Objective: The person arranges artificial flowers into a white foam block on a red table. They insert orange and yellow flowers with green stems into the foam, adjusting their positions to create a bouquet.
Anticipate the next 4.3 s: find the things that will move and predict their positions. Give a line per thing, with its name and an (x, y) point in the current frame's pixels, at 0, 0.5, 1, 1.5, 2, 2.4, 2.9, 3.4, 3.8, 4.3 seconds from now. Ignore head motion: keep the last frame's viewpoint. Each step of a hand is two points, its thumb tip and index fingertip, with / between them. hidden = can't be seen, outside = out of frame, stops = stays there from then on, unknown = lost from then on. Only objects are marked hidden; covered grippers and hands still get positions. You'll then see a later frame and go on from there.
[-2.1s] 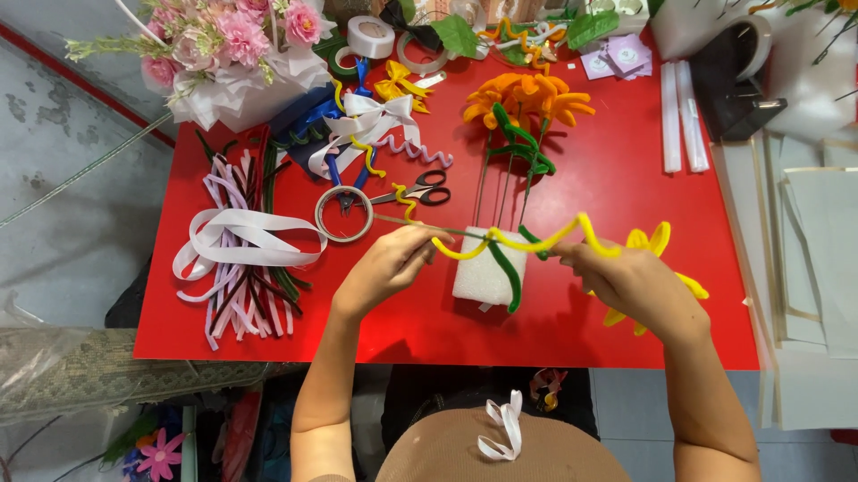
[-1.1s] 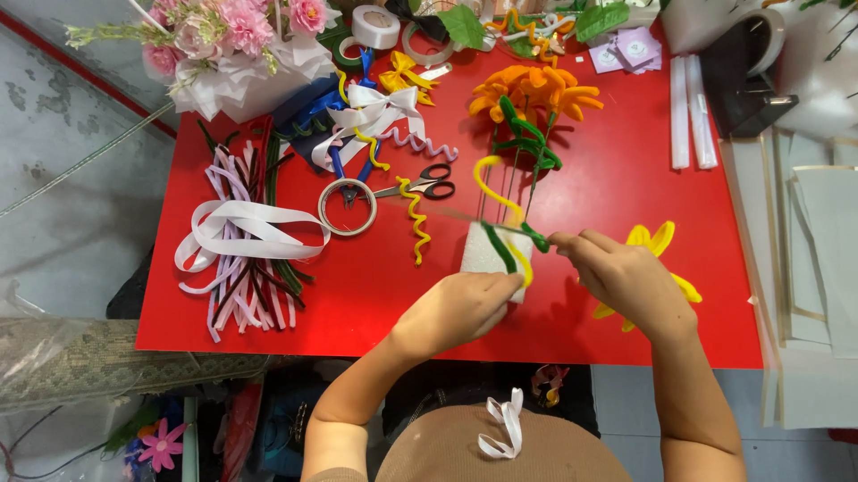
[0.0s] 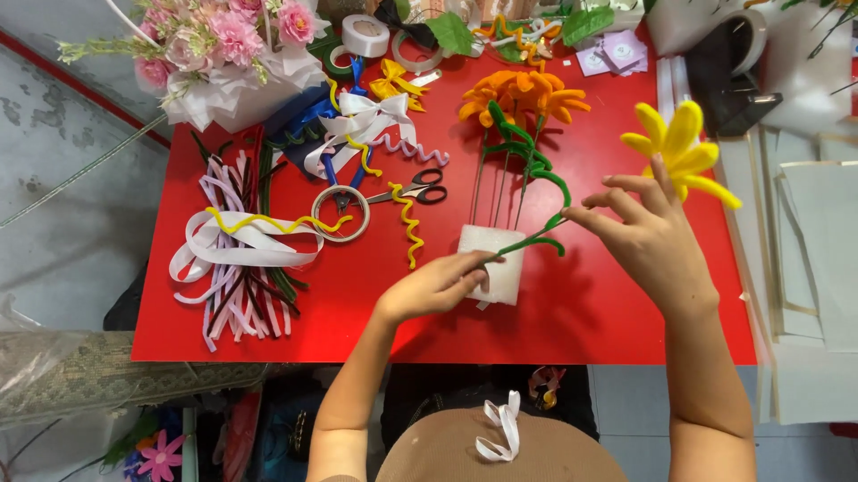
yellow pipe-cleaner flower with green leaves: (670, 154) (673, 137) (669, 134) (582, 178) (638, 245) (752, 282) (833, 102) (771, 148) (731, 98) (652, 99)
white foam block with orange flowers: (492, 264) (492, 264) (492, 264) (490, 257) (500, 259) (511, 219) (519, 208) stops
left hand: (480, 275)/(500, 264) (514, 295)/(533, 291) (453, 262)/(456, 233) (471, 260)/(466, 220) (484, 270)/(481, 223) (495, 237)/(491, 194) (509, 223)/(509, 182) stops
right hand: (595, 209)/(571, 208) (518, 290)/(512, 270) (516, 282)/(504, 303) (476, 298)/(472, 312) (477, 302)/(470, 313) (532, 264)/(527, 257) (541, 194)/(544, 194) (523, 191)/(521, 188) (514, 187)/(514, 181) (513, 197)/(520, 194)

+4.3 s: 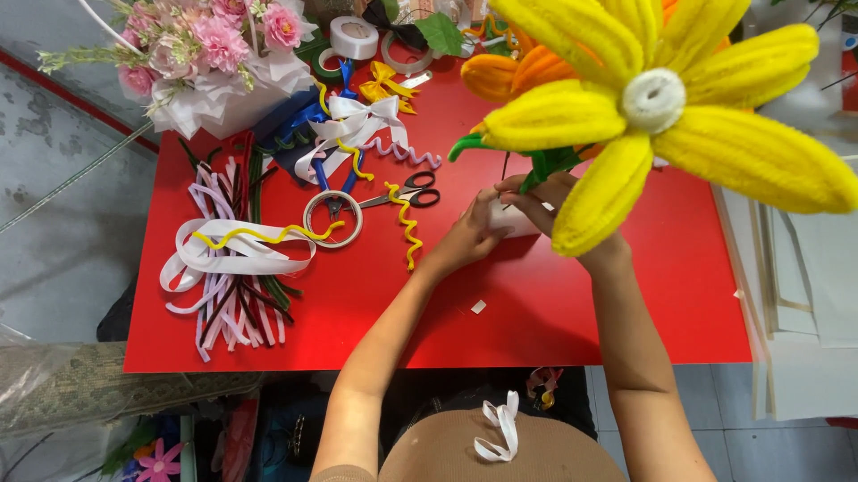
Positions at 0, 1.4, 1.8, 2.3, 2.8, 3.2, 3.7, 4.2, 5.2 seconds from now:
yellow pipe-cleaner flower with green leaves: (652, 102) (534, 144) (542, 160) (536, 166) (531, 178) (526, 166) (526, 198) (521, 198) (540, 188)
white foam block with orange flowers: (513, 217) hidden hidden (525, 227) (528, 233) (519, 234) (521, 232) (524, 229) (537, 231)
left hand: (511, 233)/(506, 193) (502, 235)/(499, 187) (510, 244)/(506, 204) (513, 233)/(511, 194) (511, 219)/(510, 187) (509, 217)/(507, 199) (512, 235)/(498, 217) (516, 241)/(501, 211) (516, 244)/(513, 198)
right hand: (511, 202)/(519, 199) (516, 217)/(519, 211) (526, 214)/(528, 201) (527, 208)/(529, 206) (547, 199)/(520, 196) (518, 217)/(534, 201) (551, 214)/(548, 223) (579, 247)/(579, 212) (568, 220)/(673, 117)

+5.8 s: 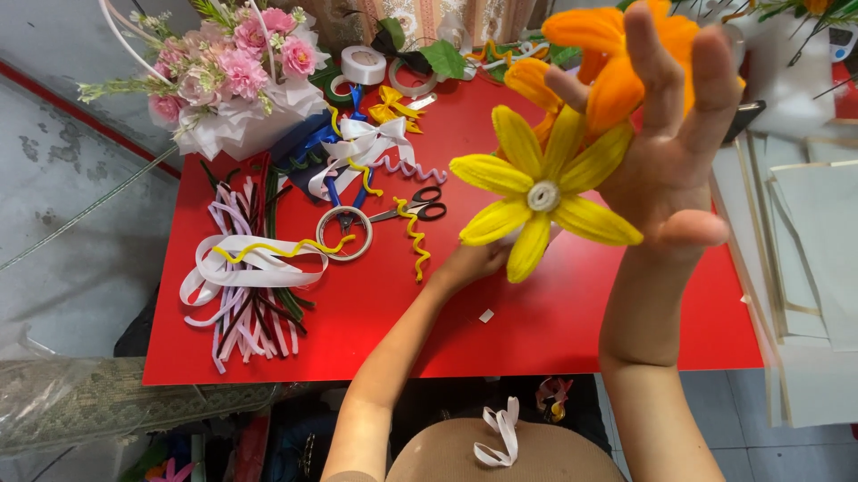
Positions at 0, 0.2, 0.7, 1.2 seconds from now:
yellow pipe-cleaner flower with green leaves: (542, 197) (522, 215) (504, 205) (504, 205)
left hand: (516, 244)/(520, 227) (509, 245)/(512, 231) (501, 245)/(501, 237) (504, 254)/(499, 240)
right hand: (703, 238)/(713, 47) (578, 288)/(551, 200) (594, 363)/(568, 299) (532, 222)/(520, 197)

